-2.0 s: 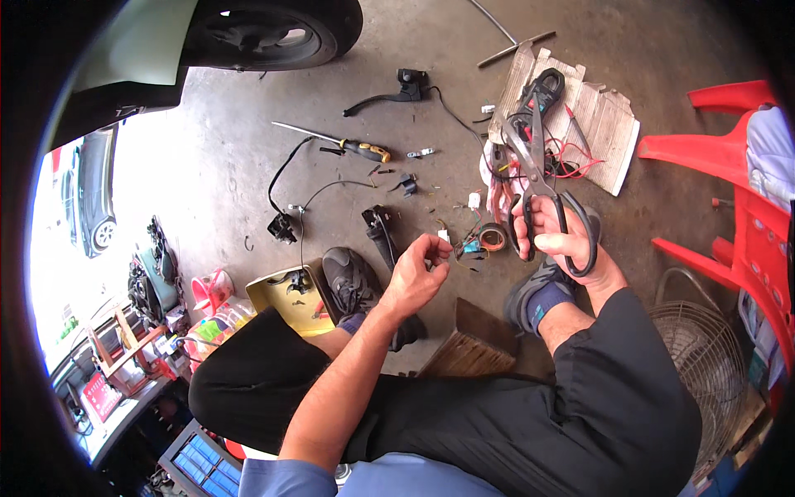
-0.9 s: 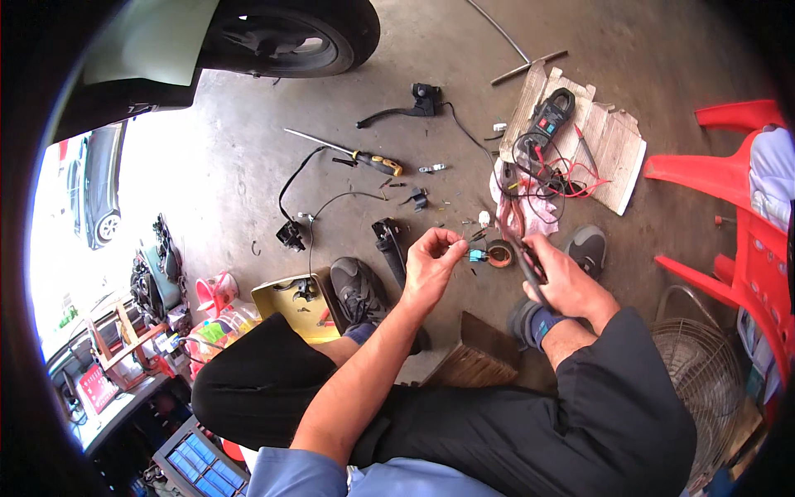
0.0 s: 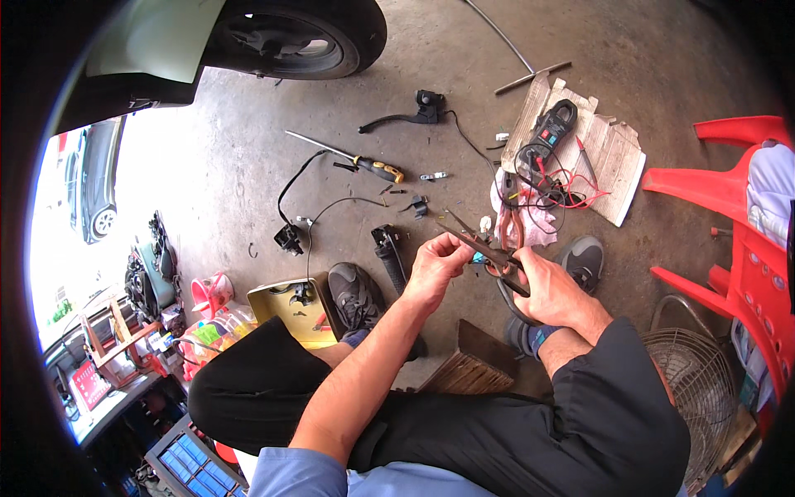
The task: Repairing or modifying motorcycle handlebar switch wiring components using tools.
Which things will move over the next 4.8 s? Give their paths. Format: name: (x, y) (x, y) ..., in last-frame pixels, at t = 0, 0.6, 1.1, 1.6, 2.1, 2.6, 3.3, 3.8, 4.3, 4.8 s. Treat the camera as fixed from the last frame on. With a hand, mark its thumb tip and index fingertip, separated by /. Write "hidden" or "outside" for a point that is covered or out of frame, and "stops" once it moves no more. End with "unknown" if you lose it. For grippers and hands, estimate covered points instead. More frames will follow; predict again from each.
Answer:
right hand: (520, 293)/(520, 265) (519, 295)/(518, 262) (515, 292)/(516, 264) (519, 295)/(518, 261) (522, 297)/(520, 262) (516, 297)/(516, 263) (517, 295)/(516, 265) (519, 296)/(518, 262) (508, 305)/(508, 274) (513, 307)/(503, 286)

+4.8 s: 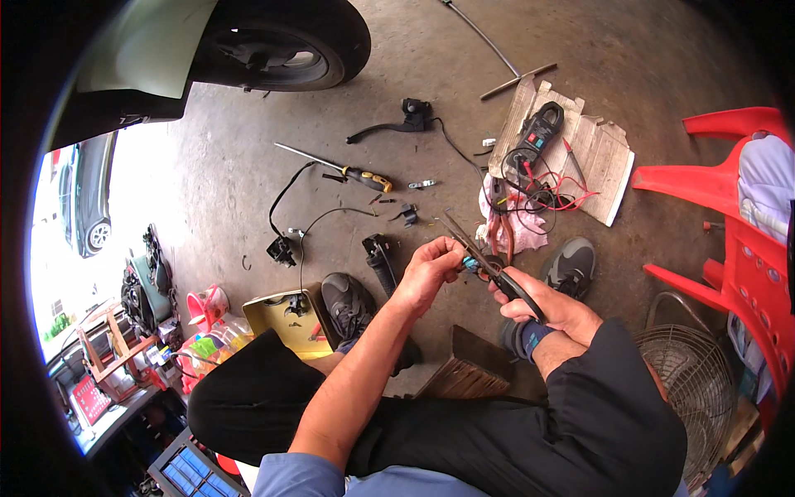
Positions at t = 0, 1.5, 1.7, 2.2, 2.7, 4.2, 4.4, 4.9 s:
large black-handled scissors: (489, 267) (616, 242) stops
red multimeter test probe: (575, 163) (596, 160) (654, 176) (529, 205) (517, 209) (499, 250) (502, 251) (510, 244)
left hand: (461, 249)/(462, 256) (465, 256)/(464, 254) (466, 255)/(465, 254) (466, 258)/(463, 255) (469, 258)/(468, 256) (460, 225)/(462, 225) (488, 191)/(487, 188) (490, 201)/(488, 195)
right hand: (505, 311)/(495, 291) (591, 162)/(597, 155) (642, 181)/(642, 167) (529, 213)/(526, 204) (523, 210)/(513, 210) (490, 257)/(484, 252) (490, 260)/(485, 256) (499, 256)/(492, 250)

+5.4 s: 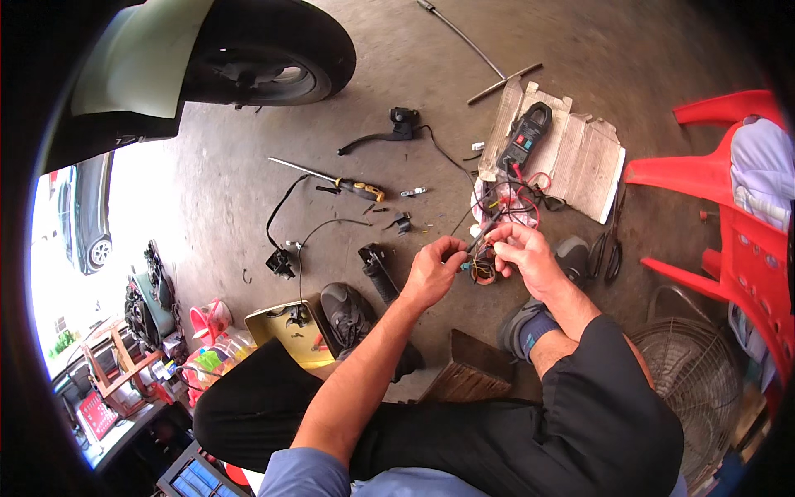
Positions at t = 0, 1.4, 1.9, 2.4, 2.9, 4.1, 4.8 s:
black multimeter test probe: (457, 229) (443, 234) (443, 249) (450, 246) (449, 250) (445, 287) (433, 287)
left hand: (462, 255)/(461, 252) (448, 238)/(456, 230) (458, 238)/(465, 232) (471, 244)/(475, 244) (472, 247)/(472, 247) (456, 247)/(465, 241) (454, 248)/(459, 242)

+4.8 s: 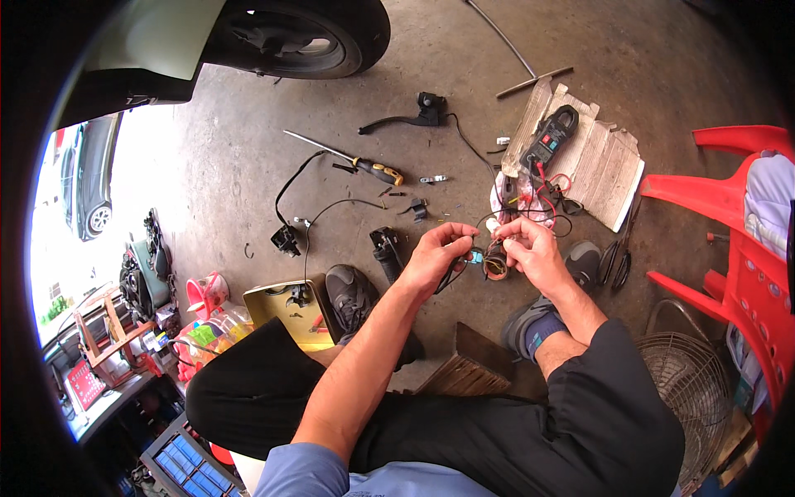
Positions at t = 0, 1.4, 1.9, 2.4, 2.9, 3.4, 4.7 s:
handlebar switch wire harness with white connector: (487, 257) (488, 258) (476, 251) (439, 264) (428, 266) (422, 268) (419, 266)
red multimeter test probe: (503, 239) (505, 237) (497, 231) (443, 240) (429, 241) (421, 242) (417, 244)
black multimeter test probe: (446, 277) (446, 272) (446, 270) (418, 286) (408, 287) (399, 281) (390, 275)
left hand: (471, 240)/(476, 235) (466, 243)/(471, 238) (458, 248)/(461, 244) (417, 269)/(418, 263) (405, 268)/(406, 262) (397, 268)/(397, 262) (392, 264)/(392, 259)
right hand: (507, 242)/(502, 238) (507, 240)/(502, 237) (500, 237)/(491, 232) (443, 245)/(434, 244) (429, 247)/(422, 244) (423, 248)/(417, 245) (417, 248)/(410, 244)

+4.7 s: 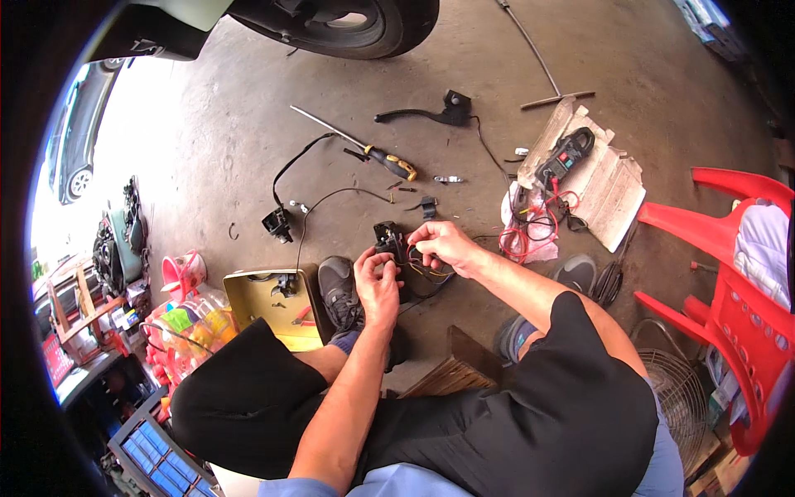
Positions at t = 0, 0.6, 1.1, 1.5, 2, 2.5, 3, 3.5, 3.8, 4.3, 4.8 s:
left hand: (392, 261)/(390, 256) (390, 260)/(390, 255) (390, 261)/(390, 256) (390, 261)/(390, 256) (391, 261)/(391, 256) (395, 260)/(394, 255) (390, 262)/(385, 254) (404, 258)/(402, 251) (401, 256)/(400, 250) (404, 257)/(405, 253) (407, 258)/(409, 254)

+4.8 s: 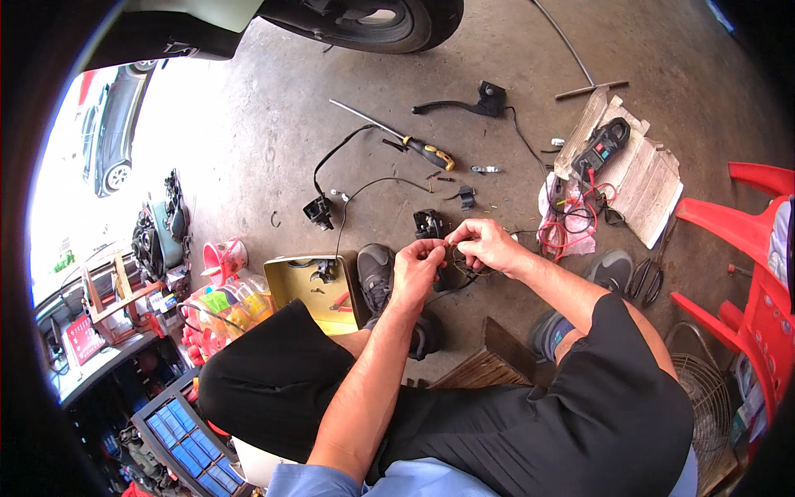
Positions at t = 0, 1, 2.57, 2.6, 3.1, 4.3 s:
left hand: (443, 247)/(446, 243) (444, 250)/(443, 246) (434, 250)/(435, 248) (433, 250)/(434, 248) (426, 252)/(427, 251) (426, 247)/(423, 246)

